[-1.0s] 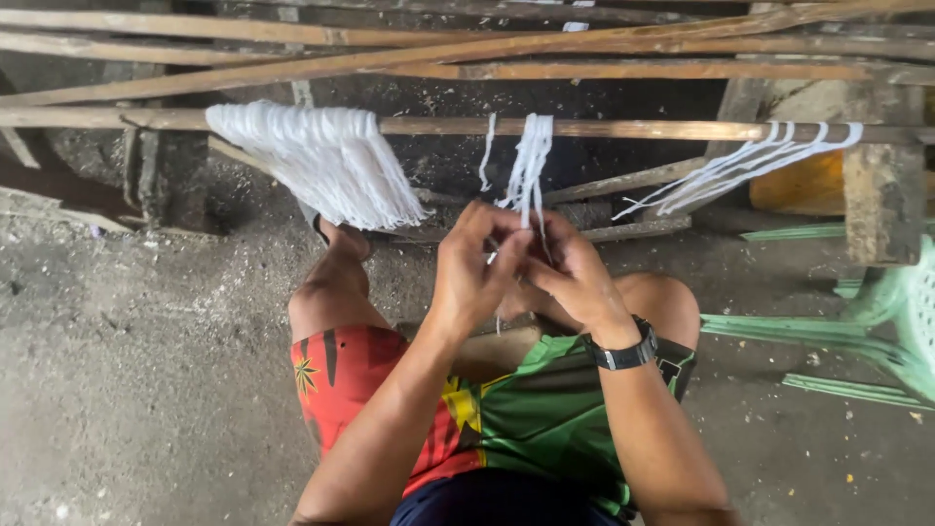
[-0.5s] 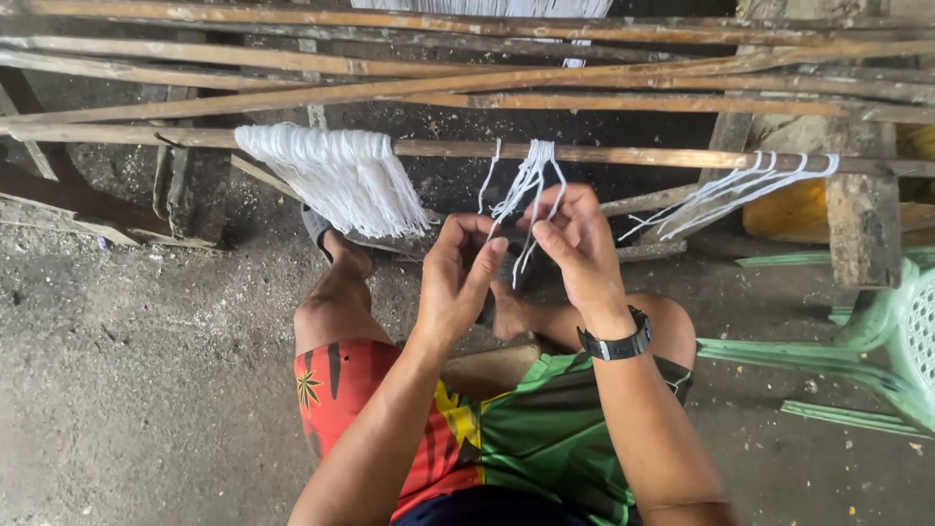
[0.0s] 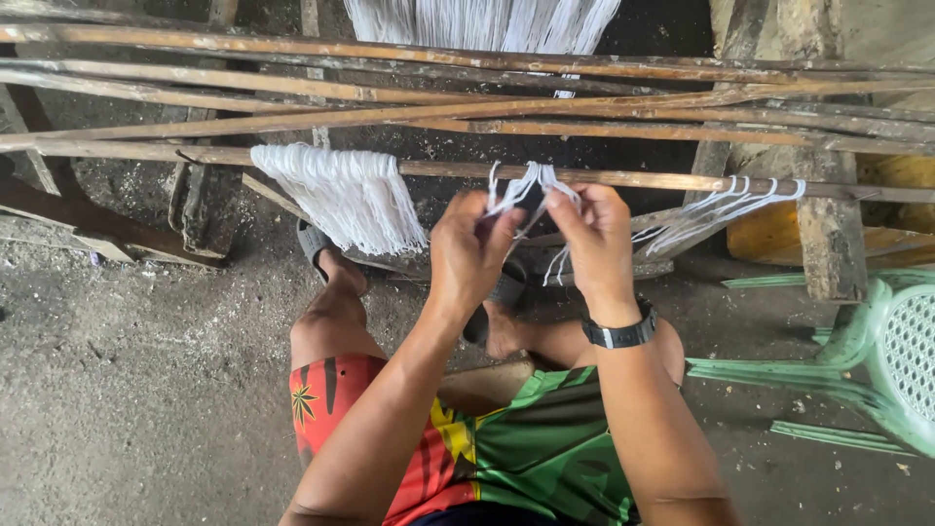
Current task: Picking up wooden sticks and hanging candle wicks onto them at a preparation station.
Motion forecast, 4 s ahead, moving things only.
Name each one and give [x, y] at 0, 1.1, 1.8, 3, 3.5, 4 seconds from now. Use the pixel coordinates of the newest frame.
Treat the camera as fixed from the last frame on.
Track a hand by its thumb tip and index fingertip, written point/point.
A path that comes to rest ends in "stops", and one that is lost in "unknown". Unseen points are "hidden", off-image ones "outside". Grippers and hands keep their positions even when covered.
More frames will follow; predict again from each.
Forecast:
white candle wick: [565, 199] [598, 212] [584, 218] [586, 227] stops
white candle wick: [538, 205] [559, 205] [556, 210] [549, 223] stops
small bunch of white wicks: [513, 191] [494, 195] stops
left hand: [516, 214]/[501, 215] [563, 214]/[558, 197] [551, 227]/[548, 223] [540, 257]/[544, 255] [535, 271]/[537, 270] [536, 270]/[540, 270]
right hand: [550, 196]/[559, 200] [579, 220]/[588, 198] [552, 237]/[559, 230] [595, 230]/[593, 222] [559, 252]/[563, 237] [571, 242]/[564, 232]

